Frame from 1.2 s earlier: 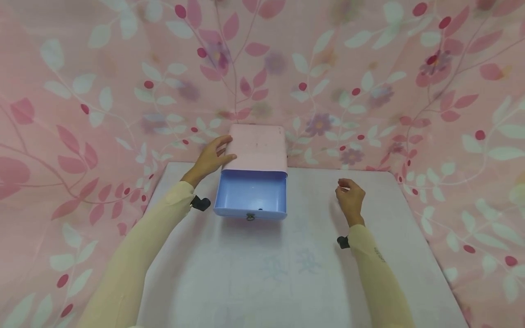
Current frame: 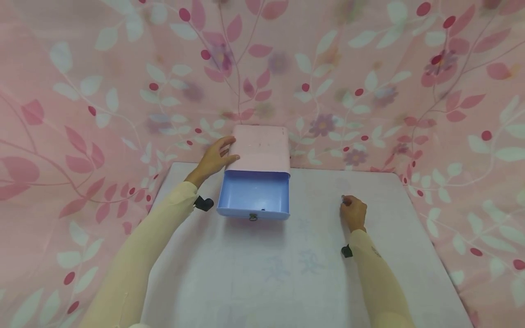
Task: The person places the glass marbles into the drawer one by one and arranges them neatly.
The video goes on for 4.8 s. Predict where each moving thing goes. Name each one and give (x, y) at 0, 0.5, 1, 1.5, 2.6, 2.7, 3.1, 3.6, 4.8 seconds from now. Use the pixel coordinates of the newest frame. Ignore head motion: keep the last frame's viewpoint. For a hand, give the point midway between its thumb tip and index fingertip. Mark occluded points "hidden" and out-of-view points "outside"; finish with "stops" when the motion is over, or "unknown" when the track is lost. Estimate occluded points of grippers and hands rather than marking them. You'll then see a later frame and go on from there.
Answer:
blue glass marble: (344, 202) (343, 202) (340, 192) (325, 178) (282, 177) (279, 178) (272, 189) (269, 197) (267, 202)
right hand: (343, 201) (343, 202) (340, 192) (324, 177) (281, 178) (279, 180) (271, 191) (269, 199) (266, 206)

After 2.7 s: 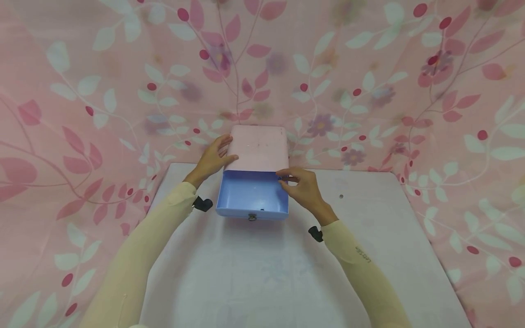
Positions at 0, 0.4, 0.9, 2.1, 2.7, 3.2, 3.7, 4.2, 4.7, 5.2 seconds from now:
blue glass marble: (278, 178) (272, 189) (268, 197) (266, 202) (267, 209) stops
right hand: (278, 180) (270, 191) (267, 199) (265, 206) (265, 206) (265, 204) (271, 189) (305, 174) (328, 186) (339, 194)

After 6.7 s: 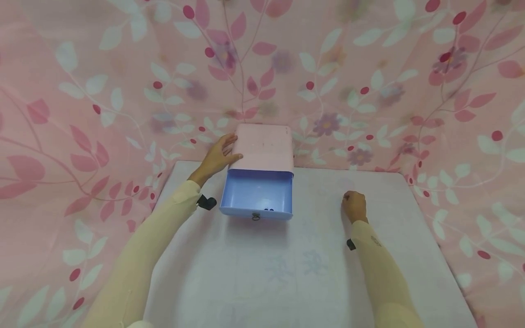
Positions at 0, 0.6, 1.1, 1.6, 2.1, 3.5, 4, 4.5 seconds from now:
green glass marble: (345, 196) (336, 193) (329, 185) (317, 177) (300, 175) (268, 199) (270, 204) (271, 205)
right hand: (345, 199) (336, 194) (329, 186) (318, 177) (300, 176) (269, 205) stops

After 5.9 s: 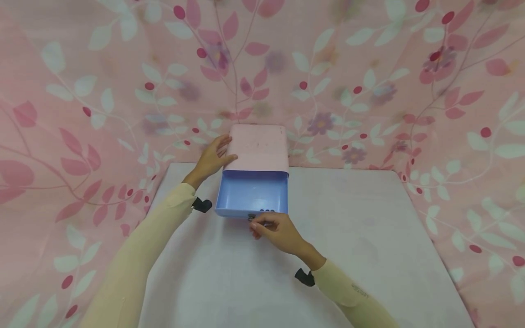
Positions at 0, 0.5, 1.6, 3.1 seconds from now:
blue plastic drawer: (252, 194) (252, 194) (252, 195) (256, 178)
right hand: (250, 230) (244, 230) (245, 222) (251, 186)

